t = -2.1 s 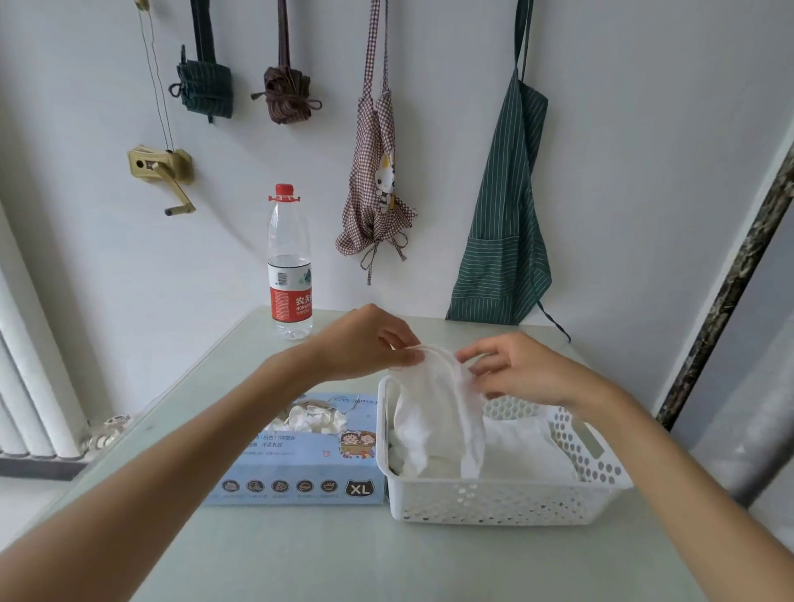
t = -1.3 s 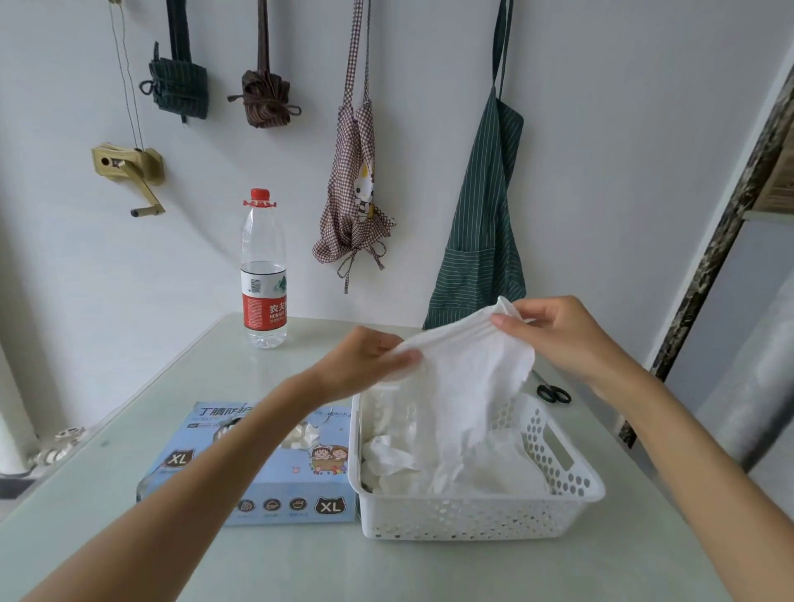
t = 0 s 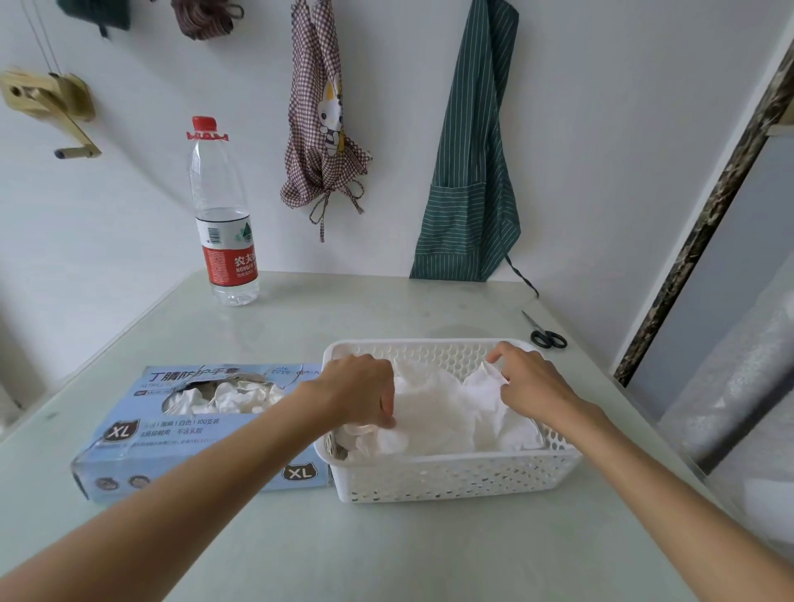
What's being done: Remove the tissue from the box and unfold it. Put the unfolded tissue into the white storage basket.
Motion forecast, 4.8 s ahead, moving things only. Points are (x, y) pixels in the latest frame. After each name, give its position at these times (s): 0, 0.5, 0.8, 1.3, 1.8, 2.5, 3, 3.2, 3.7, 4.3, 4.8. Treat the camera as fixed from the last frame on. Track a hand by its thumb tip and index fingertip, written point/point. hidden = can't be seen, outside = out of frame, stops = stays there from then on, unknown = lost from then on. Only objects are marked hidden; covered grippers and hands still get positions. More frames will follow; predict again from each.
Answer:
white disposable glove: (444, 407) (440, 413) (438, 416) (454, 415) (438, 416) (440, 418) (380, 429) stops
white disposable glove: hidden hidden hidden hidden hidden hidden hidden (234, 400) (228, 388) (239, 389) (227, 377)
left hand: (398, 420)/(390, 411) (406, 350)/(420, 353) (404, 424)/(408, 391) (410, 440)/(398, 449) (406, 452)/(414, 373) (404, 429)/(404, 391) (211, 421)/(199, 363) (205, 430)/(192, 369) (213, 425)/(191, 365) (220, 381)/(214, 342) (207, 393)/(178, 359)
right hand: (516, 385)/(491, 357) (497, 382)/(480, 375) (497, 422)/(465, 408) (525, 437)/(501, 436) (481, 451)/(457, 387) (490, 449)/(473, 384) (292, 373)/(279, 372) (227, 374)/(228, 371) (245, 340)/(246, 343) (261, 398)/(267, 391) (232, 304)/(232, 310)

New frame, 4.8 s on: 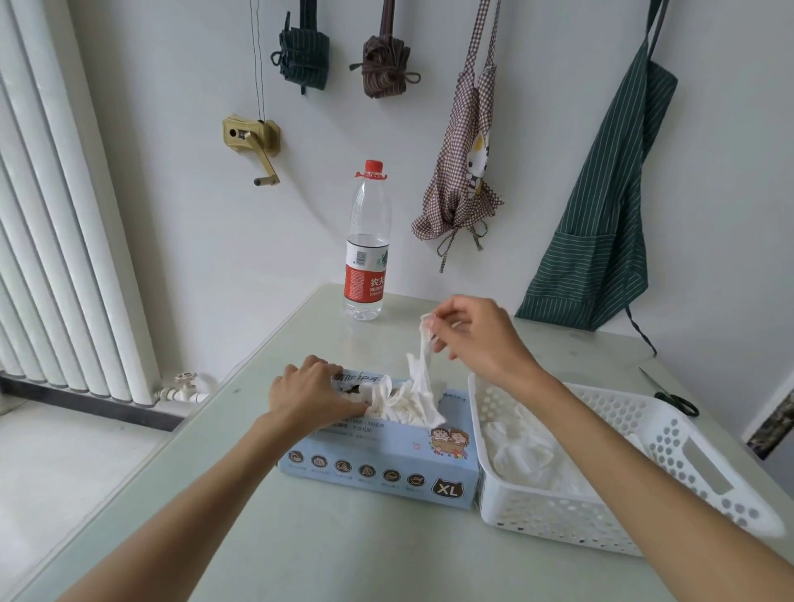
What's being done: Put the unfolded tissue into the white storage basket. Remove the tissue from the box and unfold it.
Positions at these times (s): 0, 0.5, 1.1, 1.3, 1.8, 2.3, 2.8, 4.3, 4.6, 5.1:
white disposable glove: (416, 387) (407, 392) (410, 378) (410, 384) (407, 382) (452, 368) (516, 337) (681, 332) (680, 335) (592, 439)
left hand: (370, 397)/(341, 362) (385, 423)/(349, 381) (382, 387)/(379, 320) (401, 398)/(388, 358) (342, 385)/(345, 363) (379, 400)/(386, 374) (450, 392)/(456, 309) (588, 330)/(590, 330) (550, 292)/(572, 291) (537, 367)/(545, 370)
right hand: (421, 325)/(422, 331) (423, 378)/(429, 380) (445, 345)/(437, 353) (431, 363)/(421, 370) (461, 363)/(457, 369) (515, 304)/(508, 314) (556, 277)/(544, 280) (716, 288)/(704, 296) (717, 299)/(703, 298) (637, 419)/(630, 412)

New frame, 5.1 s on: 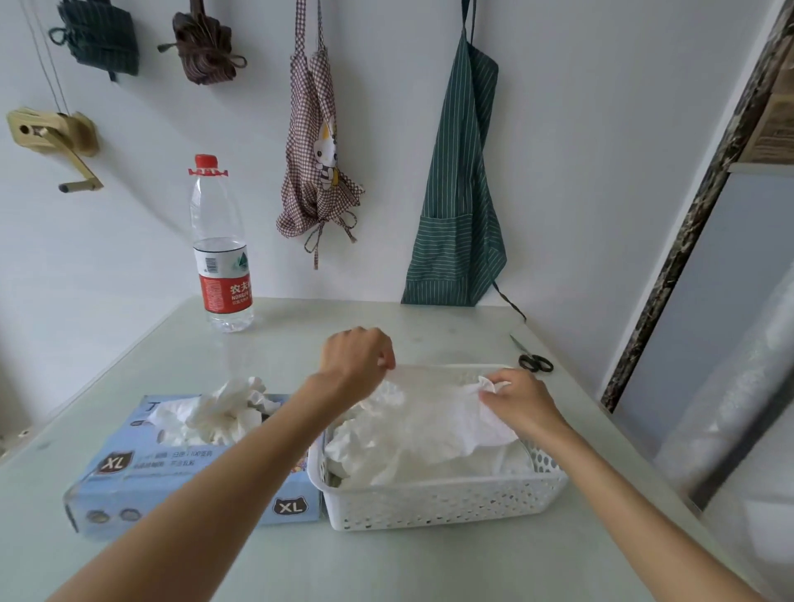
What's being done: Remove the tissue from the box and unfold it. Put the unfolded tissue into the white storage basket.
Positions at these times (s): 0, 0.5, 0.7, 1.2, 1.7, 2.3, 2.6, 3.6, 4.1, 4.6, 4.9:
white disposable glove: (428, 420) (439, 439) (444, 439) (432, 443) (435, 443) (370, 443) stops
white disposable glove: (217, 413) (217, 413) (217, 413) (217, 413) (217, 413) (217, 413) (217, 413) (198, 371) (190, 381) (227, 395) (258, 367)
left hand: (386, 356)/(395, 357) (405, 458)/(408, 415) (413, 453)/(408, 414) (397, 483)/(407, 405) (395, 463)/(394, 401) (250, 374)/(247, 335) (177, 398)/(186, 417) (204, 334)/(211, 332) (216, 334)/(221, 350) (251, 391)/(253, 382) (256, 412)/(262, 341)
right hand: (480, 388)/(477, 383) (514, 412)/(492, 413) (493, 413)/(489, 411) (470, 475)/(448, 418) (495, 468)/(469, 413) (357, 408)/(346, 384) (235, 391)/(230, 361) (229, 359)/(242, 366) (225, 363)/(216, 337) (253, 350)/(259, 345) (292, 313)/(273, 320)

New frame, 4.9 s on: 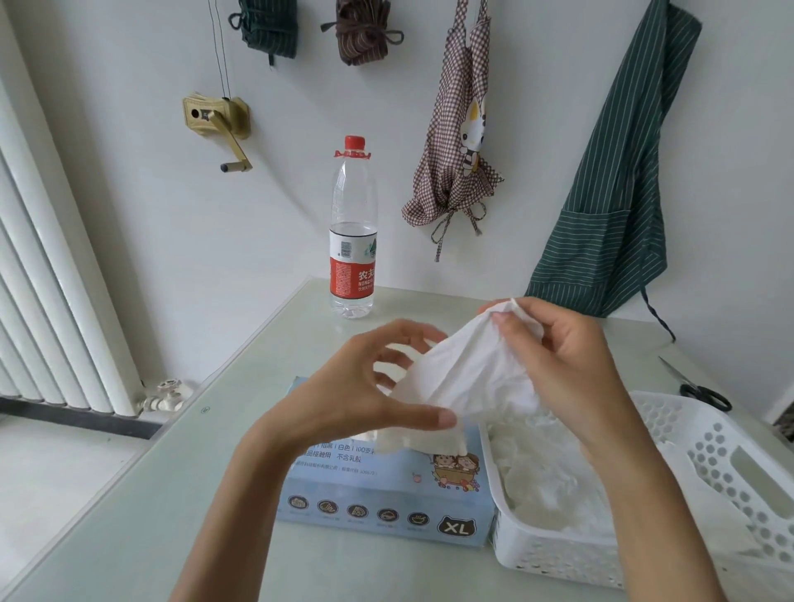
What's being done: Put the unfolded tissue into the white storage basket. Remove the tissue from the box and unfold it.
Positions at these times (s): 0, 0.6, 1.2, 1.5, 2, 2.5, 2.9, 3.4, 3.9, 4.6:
white disposable glove: (471, 372) (585, 431) (749, 432) (737, 406) (647, 474) (667, 495) (636, 489) (636, 497) stops
left hand: (449, 420)/(452, 339) (514, 391)/(513, 409) (579, 386)/(573, 403) (551, 353)/(566, 358) (557, 383)/(564, 387) (583, 453)/(577, 429) (551, 509)/(548, 426) (532, 455)/(526, 448) (324, 408)/(304, 368) (386, 455)/(367, 390)
right hand: (493, 311)/(470, 317) (571, 338)/(560, 333) (741, 311)/(735, 311) (744, 346)/(735, 333) (676, 429)/(704, 412) (699, 439)/(674, 426) (656, 535)/(629, 460) (634, 531)/(629, 522) (456, 422)/(453, 419) (434, 384)/(435, 389)

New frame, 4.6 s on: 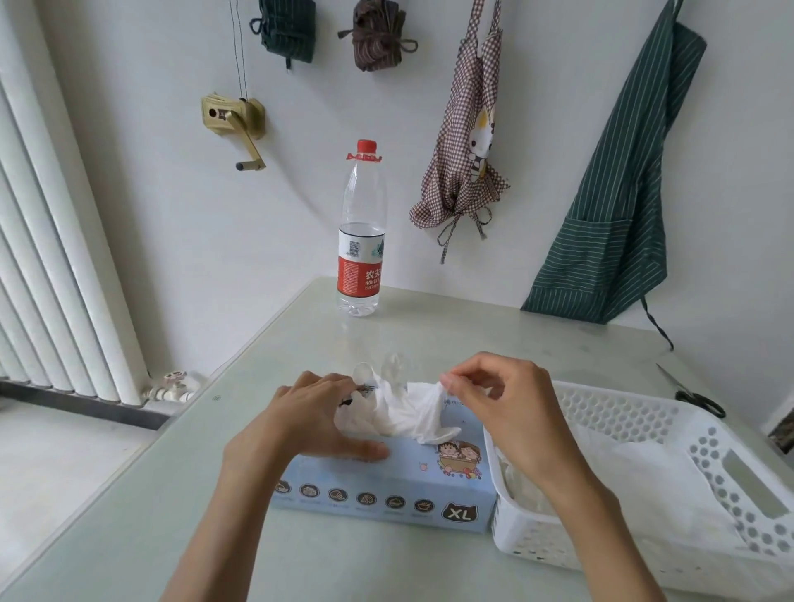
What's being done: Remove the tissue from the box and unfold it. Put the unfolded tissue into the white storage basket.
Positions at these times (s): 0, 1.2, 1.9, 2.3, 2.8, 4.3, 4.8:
white disposable glove: (409, 407) (454, 397) (441, 372) (457, 358) (471, 444) (644, 376) (612, 473)
left hand: (390, 446)/(373, 384) (381, 405)/(380, 397) (452, 338)/(442, 342) (430, 316)/(418, 327) (484, 352)/(508, 394) (556, 281)/(565, 283) (576, 417)/(586, 420)
right hand: (438, 379)/(440, 384) (499, 373)/(488, 366) (515, 367)/(518, 368) (487, 352)/(479, 360) (470, 436)/(488, 451) (731, 315)/(720, 332) (684, 423)/(681, 417)

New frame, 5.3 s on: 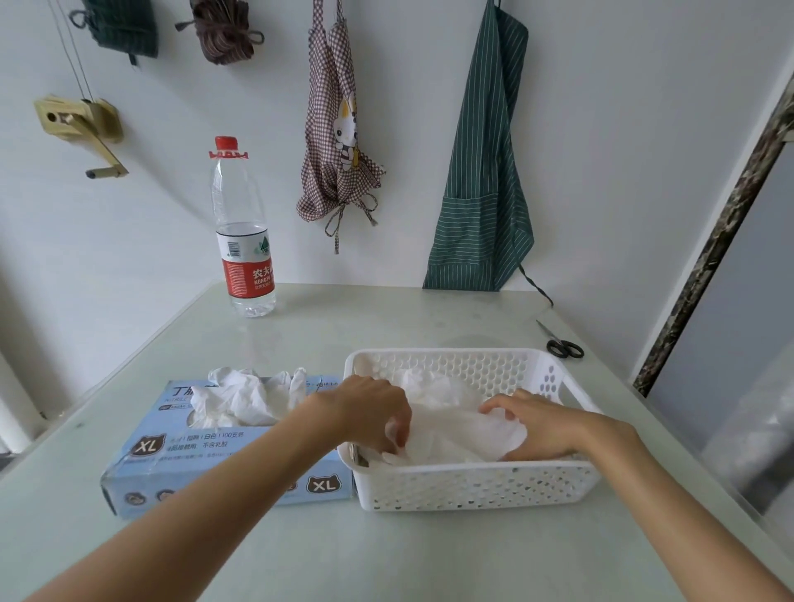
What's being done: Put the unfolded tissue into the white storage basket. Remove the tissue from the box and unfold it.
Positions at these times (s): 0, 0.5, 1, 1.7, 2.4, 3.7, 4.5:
white disposable glove: (449, 425) (423, 413) (450, 429) stops
white disposable glove: (246, 397) (246, 397) (246, 397) (245, 375) (223, 380) (241, 381) (471, 318)
left hand: (398, 447)/(406, 437) (387, 434)/(394, 439) (252, 368)/(259, 368) (233, 414)/(234, 394) (225, 336)/(233, 334) (257, 350)/(262, 348) (395, 300)/(409, 297)
right hand: (495, 463)/(474, 407) (425, 459)/(423, 450) (382, 414)/(383, 421) (282, 350)/(274, 352) (245, 380)/(277, 333) (302, 327)/(295, 324) (551, 247)/(536, 250)

